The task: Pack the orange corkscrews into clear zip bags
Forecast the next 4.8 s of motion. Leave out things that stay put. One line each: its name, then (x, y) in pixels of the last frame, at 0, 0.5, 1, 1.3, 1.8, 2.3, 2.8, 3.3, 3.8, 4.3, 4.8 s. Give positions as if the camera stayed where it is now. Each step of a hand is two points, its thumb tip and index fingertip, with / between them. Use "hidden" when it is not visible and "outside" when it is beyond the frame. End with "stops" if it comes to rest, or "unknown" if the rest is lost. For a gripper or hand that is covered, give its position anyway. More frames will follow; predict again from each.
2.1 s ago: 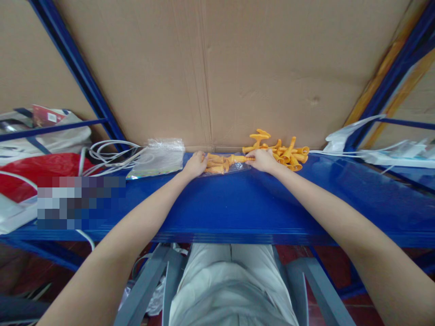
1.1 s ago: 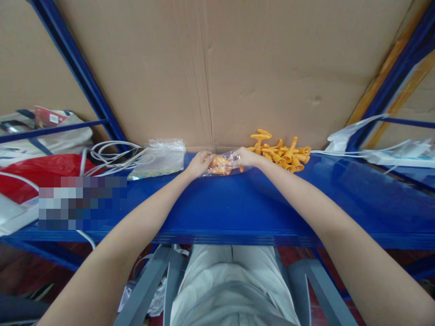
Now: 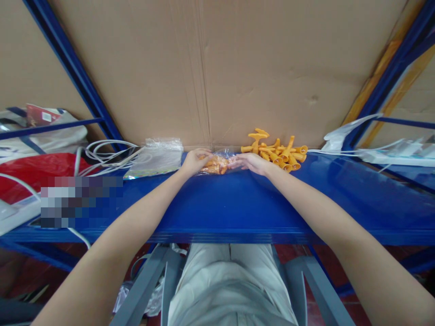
clear zip bag filled with orange corkscrews: (217, 163) (214, 164) (213, 172) (221, 176) (222, 175) (224, 174) (226, 175) (226, 176) (227, 174) (232, 180) (231, 180)
left hand: (212, 155)/(213, 158) (206, 149)/(208, 155) (201, 153)/(202, 153) (206, 154)/(209, 158) (215, 158)/(215, 161) (212, 157)/(215, 157) (217, 157)/(216, 157) (219, 156)/(221, 157) (214, 146)/(212, 148) (220, 157)/(219, 156) (220, 158)/(218, 157)
right hand: (234, 156)/(226, 161) (231, 163)/(232, 166) (238, 152)/(242, 158) (238, 148)/(239, 158) (236, 150)/(238, 158) (242, 159)/(243, 157) (245, 160)/(244, 157) (244, 158)/(244, 158) (241, 152)/(242, 152) (243, 155)/(245, 155) (238, 159)/(239, 158)

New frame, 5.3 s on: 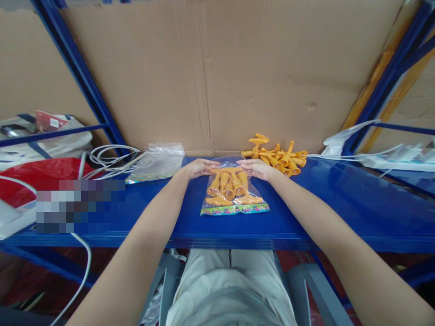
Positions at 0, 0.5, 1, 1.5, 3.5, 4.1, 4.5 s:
clear zip bag filled with orange corkscrews: (232, 187) (231, 185) (233, 184) (234, 181) (353, 170) (357, 171) (358, 170)
left hand: (216, 169)/(218, 164) (213, 170)/(215, 167) (212, 166)/(214, 165) (211, 160)/(218, 163) (212, 161)/(218, 162) (212, 163)/(219, 163) (212, 165)/(217, 166)
right hand: (240, 168)/(237, 163) (247, 168)/(245, 169) (249, 169)/(246, 171) (242, 157)/(251, 166) (367, 166)/(385, 165) (335, 163)/(360, 162) (335, 162)/(352, 160)

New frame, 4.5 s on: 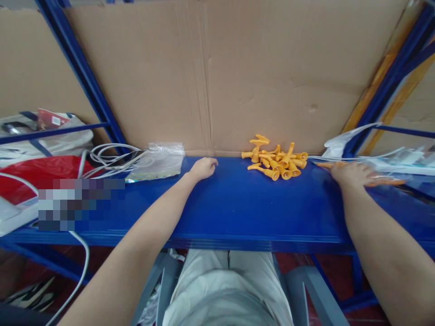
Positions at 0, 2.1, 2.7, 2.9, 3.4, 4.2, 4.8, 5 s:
clear zip bag with colorful edge: (157, 162) (157, 162) (201, 144) (223, 155) (223, 160) (219, 164) (214, 164) (212, 165)
orange corkscrew: (264, 171) (264, 171) (264, 171) (264, 171) (262, 169) (255, 173) stops
left hand: (212, 166)/(217, 166) (180, 167)/(178, 163) (206, 159)/(213, 151) (221, 170)/(232, 167) (207, 172)/(221, 171) (208, 169)/(212, 171) (225, 170)/(237, 165) (225, 174)/(236, 172)
right hand: (336, 164)/(353, 162) (252, 175)/(248, 173) (253, 174)/(252, 171) (256, 172)/(253, 171) (261, 170)/(256, 171) (256, 168)/(249, 172) (256, 179)/(263, 178) (258, 178)/(265, 180)

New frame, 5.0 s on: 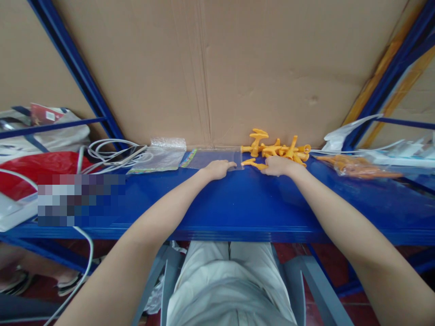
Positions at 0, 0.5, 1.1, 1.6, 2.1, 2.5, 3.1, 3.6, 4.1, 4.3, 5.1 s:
clear zip bag with colorful edge: (211, 159) (211, 160) (213, 159) (214, 162) (220, 162) (220, 163) (225, 161) (227, 160) (224, 160) (223, 161) (226, 166)
orange corkscrew: (256, 165) (250, 146) (249, 159) (244, 164) (234, 165) (222, 168) (218, 167) (217, 167) (212, 165) (212, 165) (214, 170)
left hand: (225, 169)/(236, 166) (227, 167)/(231, 169) (231, 166)/(236, 168) (233, 163)/(238, 163) (197, 161)/(193, 160) (201, 160)/(202, 160) (210, 161)/(212, 156) (214, 160)/(211, 155) (200, 160)/(201, 148) (204, 155)/(204, 143) (209, 167)/(217, 165)
right hand: (257, 172)/(265, 174) (258, 148)/(259, 145) (252, 159)/(251, 156) (246, 168)/(243, 165) (241, 170)/(238, 165) (232, 169)/(229, 166) (230, 167)/(224, 164) (230, 169)/(223, 164) (247, 152)/(244, 154) (265, 146)/(260, 147) (269, 162)/(269, 154)

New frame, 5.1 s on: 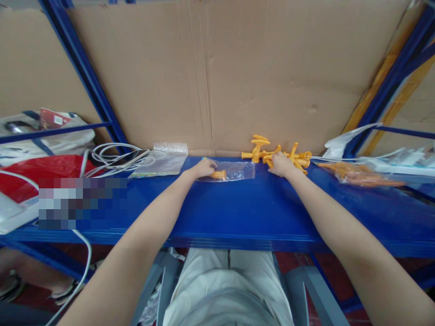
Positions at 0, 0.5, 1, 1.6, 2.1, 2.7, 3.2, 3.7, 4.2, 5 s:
clear zip bag with colorful edge: (227, 171) (227, 171) (227, 171) (229, 172) (228, 172) (230, 173) (233, 176) (235, 176) (236, 175) (224, 169)
orange corkscrew: (215, 175) (216, 175) (216, 176) (216, 177) (217, 176) (217, 177) (222, 179) (224, 180) (224, 179) (214, 173)
orange corkscrew: (271, 162) (270, 162) (263, 158) (256, 173) (249, 173) (247, 167) (233, 170) (231, 169) (231, 167) (218, 163)
left hand: (210, 172)/(218, 170) (215, 170)/(221, 167) (215, 170)/(221, 167) (216, 172)/(223, 165) (214, 166)/(219, 162) (216, 164)/(216, 160) (222, 156)/(226, 158) (224, 157)/(228, 160) (228, 167)/(229, 163) (217, 163)/(218, 162)
right hand: (270, 168)/(270, 159) (270, 165)/(271, 160) (266, 160)/(262, 157) (250, 174)/(250, 175) (246, 166)/(244, 164) (256, 167)/(259, 168) (238, 175)/(246, 175) (237, 171)/(237, 169) (255, 160)/(252, 165) (272, 167)/(272, 164)

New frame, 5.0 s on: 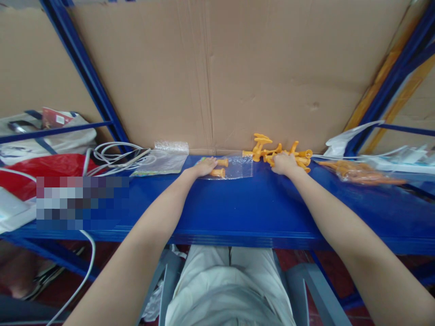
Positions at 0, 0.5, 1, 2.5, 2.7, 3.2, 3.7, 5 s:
clear zip bag with colorful edge: (225, 168) (224, 167) (224, 168) (225, 168) (225, 169) (225, 172) (228, 174) (233, 173)
orange corkscrew: (215, 172) (214, 172) (214, 172) (214, 173) (213, 174) (211, 178) (214, 179) (221, 180)
orange corkscrew: (219, 162) (219, 162) (219, 162) (218, 163) (218, 164) (219, 167) (220, 169) (227, 168)
orange corkscrew: (277, 160) (282, 148) (272, 144) (246, 165) (245, 161) (241, 163) (242, 167) (238, 165)
left hand: (218, 161)/(218, 160) (217, 162)/(218, 160) (217, 161)/(218, 160) (217, 161)/(218, 160) (217, 159)/(215, 165) (218, 157)/(214, 169) (218, 161)/(215, 159) (221, 152)/(222, 156)
right hand: (272, 166)/(273, 162) (281, 142)/(282, 140) (274, 132)/(277, 136) (257, 168)/(256, 168) (256, 166)/(255, 165) (252, 168)/(252, 166) (251, 171)/(251, 167) (248, 166)/(250, 163)

